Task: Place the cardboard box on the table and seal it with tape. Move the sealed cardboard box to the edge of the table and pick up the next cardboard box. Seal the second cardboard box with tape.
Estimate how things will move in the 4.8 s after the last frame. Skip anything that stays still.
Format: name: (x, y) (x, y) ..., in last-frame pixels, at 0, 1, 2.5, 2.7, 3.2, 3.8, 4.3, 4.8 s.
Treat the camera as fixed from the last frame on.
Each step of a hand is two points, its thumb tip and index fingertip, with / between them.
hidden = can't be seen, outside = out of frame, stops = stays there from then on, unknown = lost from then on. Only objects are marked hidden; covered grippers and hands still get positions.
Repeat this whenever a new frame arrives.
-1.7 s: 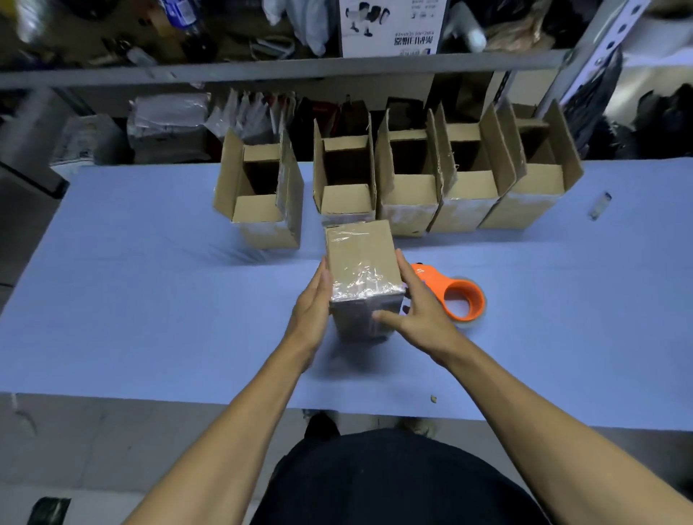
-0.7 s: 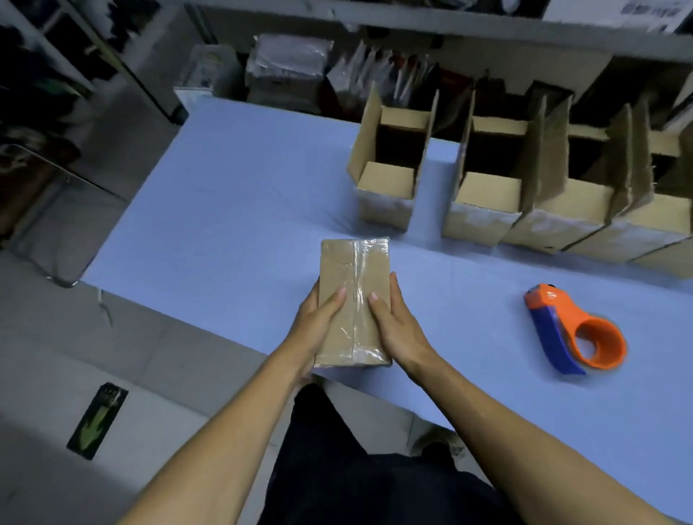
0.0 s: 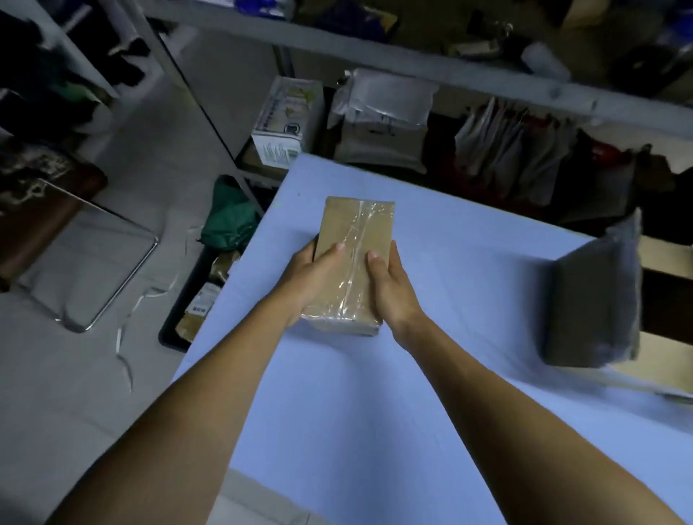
brown cardboard box: (350, 264) (314, 204) stops
brown cardboard box: (623, 308) (623, 308) (606, 431) (641, 494) outside outside outside outside
left hand: (343, 243)/(349, 240) (517, 300)/(518, 248) (632, 479)/(615, 434) outside/(623, 460) outside outside outside outside
right hand: (370, 251)/(371, 237) (581, 310)/(597, 263) (682, 491)/(672, 446) outside outside outside outside outside

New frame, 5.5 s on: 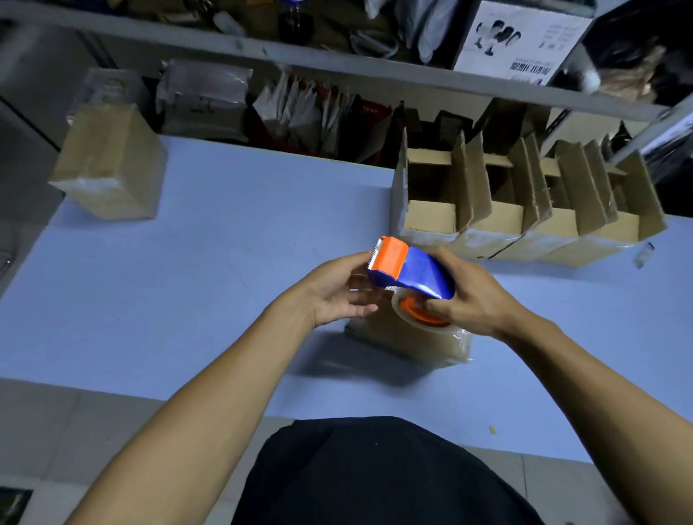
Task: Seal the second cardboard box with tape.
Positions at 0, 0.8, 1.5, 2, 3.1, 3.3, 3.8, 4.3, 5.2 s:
brown cardboard box: (409, 329) (409, 329) (409, 329) (426, 325) (438, 325) (441, 325) (455, 320) (461, 330) (441, 340)
orange and blue tape dispenser: (413, 278) (415, 276) (433, 291) (424, 286) (509, 340) (507, 339) (515, 354) (531, 365) (517, 330)
left hand: (379, 253)/(386, 272) (375, 262)/(378, 272) (354, 292)/(358, 306) (376, 277)/(385, 276) (444, 306)/(445, 284) (471, 317)/(462, 282) (502, 346)/(496, 317) (502, 344)/(498, 305) (498, 319)/(488, 297)
right hand: (420, 300)/(416, 263) (418, 296)/(428, 269) (437, 311)/(449, 283) (427, 303)/(438, 269) (524, 362)/(525, 319) (522, 362)/(525, 323) (534, 375)/(532, 330) (545, 379)/(545, 329) (524, 345)/(536, 312)

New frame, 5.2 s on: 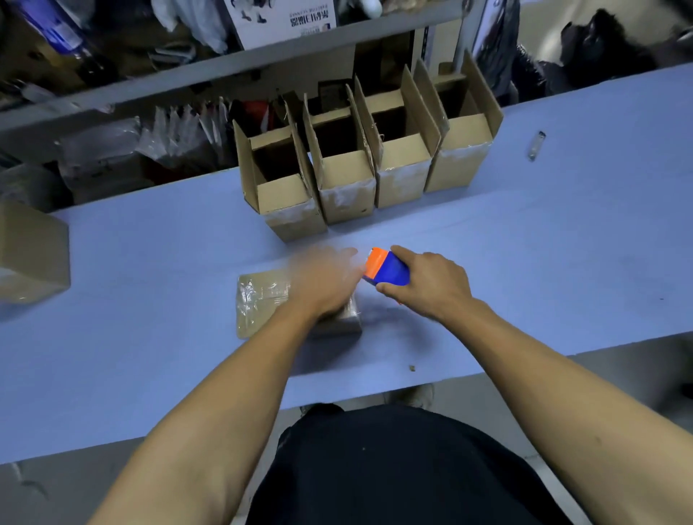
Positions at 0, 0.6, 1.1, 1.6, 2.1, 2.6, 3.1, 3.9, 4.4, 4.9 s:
brown cardboard box: (298, 305) (313, 321) (303, 320) (303, 320) (308, 318) (308, 318) (322, 323) (329, 318) (324, 318) (309, 319)
orange and blue tape dispenser: (389, 268) (355, 248) (332, 239) (371, 260) (370, 260) (369, 262) (399, 276) (420, 260) (416, 272) (416, 272)
left hand: (358, 266)/(353, 248) (322, 266)/(304, 247) (290, 222)/(291, 230) (298, 241)/(299, 257) (296, 240)/(301, 253) (296, 247)/(290, 230) (352, 295)/(340, 246) (329, 266)/(304, 239) (309, 250)/(309, 251) (297, 244)/(299, 257)
right hand: (381, 282)/(394, 246) (335, 259)/(348, 211) (305, 254)/(322, 200) (362, 279)/(365, 234) (364, 275)/(372, 228) (364, 276)/(373, 227) (398, 292)/(404, 241) (402, 285)/(416, 240) (383, 262)/(374, 272) (349, 248)/(347, 262)

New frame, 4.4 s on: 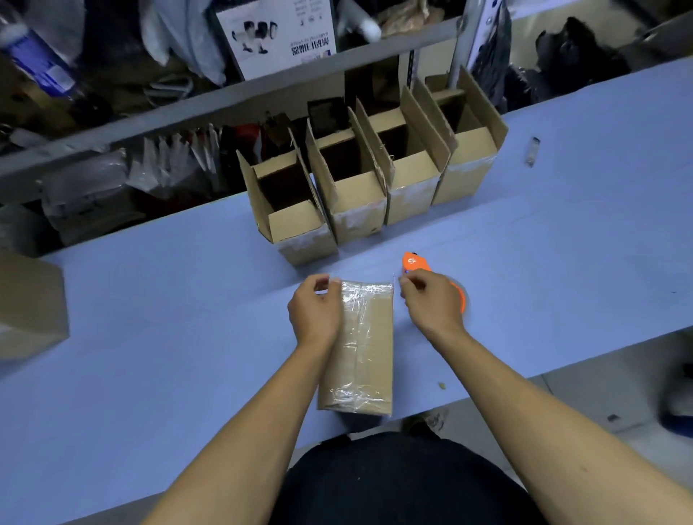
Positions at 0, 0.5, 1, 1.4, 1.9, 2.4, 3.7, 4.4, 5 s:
brown cardboard box: (358, 347) (346, 351) (299, 287) (307, 288) (310, 305) (327, 345) (331, 321) (335, 332) (335, 332)
orange and blue tape dispenser: (435, 281) (435, 281) (435, 281) (435, 281) (435, 281) (435, 281) (430, 282) (402, 241) (377, 232)
left hand: (332, 278)/(331, 278) (321, 273)/(324, 286) (278, 281)/(278, 285) (310, 282)/(286, 267) (287, 273)/(297, 267) (295, 314)/(288, 316) (352, 334)/(350, 292) (339, 245)/(335, 260) (324, 211)/(328, 222)
right hand: (408, 283)/(401, 294) (374, 273)/(375, 287) (344, 259)/(345, 271) (319, 282)/(332, 259) (321, 304)/(331, 253) (332, 309)/(344, 296) (402, 309)/(422, 289) (386, 268)/(415, 244) (364, 268)/(385, 238)

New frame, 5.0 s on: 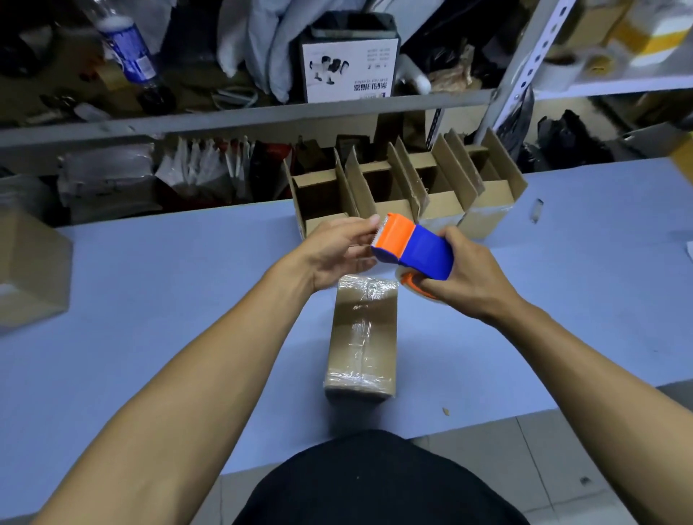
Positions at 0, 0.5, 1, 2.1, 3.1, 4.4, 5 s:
orange and blue tape dispenser: (415, 250) (411, 255) (424, 267) (410, 276) (434, 283) (434, 287) (436, 303)
left hand: (380, 221)/(380, 231) (377, 242)/(378, 245) (339, 257)/(338, 253) (333, 272)/(335, 268) (397, 314)/(366, 270) (368, 298)/(363, 276) (352, 272)/(355, 285)
right hand: (410, 277)/(432, 253) (416, 277)/(432, 255) (425, 287)/(431, 266) (411, 295)/(418, 268) (438, 299)/(441, 256) (422, 308)/(420, 266) (413, 294)/(406, 293)

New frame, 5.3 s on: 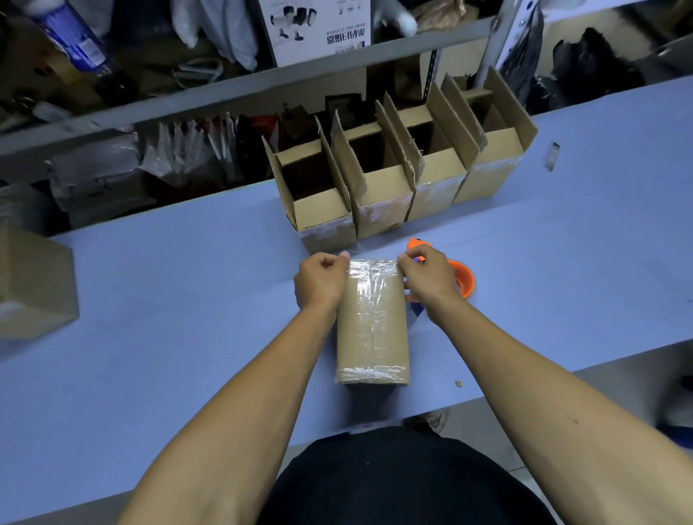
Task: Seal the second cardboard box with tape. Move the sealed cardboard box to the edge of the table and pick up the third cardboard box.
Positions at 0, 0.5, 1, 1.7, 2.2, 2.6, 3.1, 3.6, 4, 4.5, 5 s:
brown cardboard box: (372, 322) (362, 306) (342, 291) (342, 291) (346, 332) (341, 339) (246, 308) (132, 273) (108, 254) stops
left hand: (343, 250)/(344, 263) (313, 246)/(318, 257) (287, 256)/(280, 246) (293, 260)/(291, 246) (319, 309)/(316, 297) (333, 347)/(319, 327) (221, 312)/(220, 299) (87, 273)/(96, 262) (58, 248)/(77, 248) (174, 221)/(172, 191) (302, 181)/(281, 163)
right hand: (401, 257)/(398, 262) (376, 235)/(379, 247) (360, 237)/(359, 231) (342, 252)/(346, 229) (335, 293)/(335, 286) (347, 332)/(356, 299) (244, 295)/(258, 268) (114, 255)/(137, 235) (82, 237)/(107, 223) (210, 214)/(212, 187) (330, 184)/(325, 157)

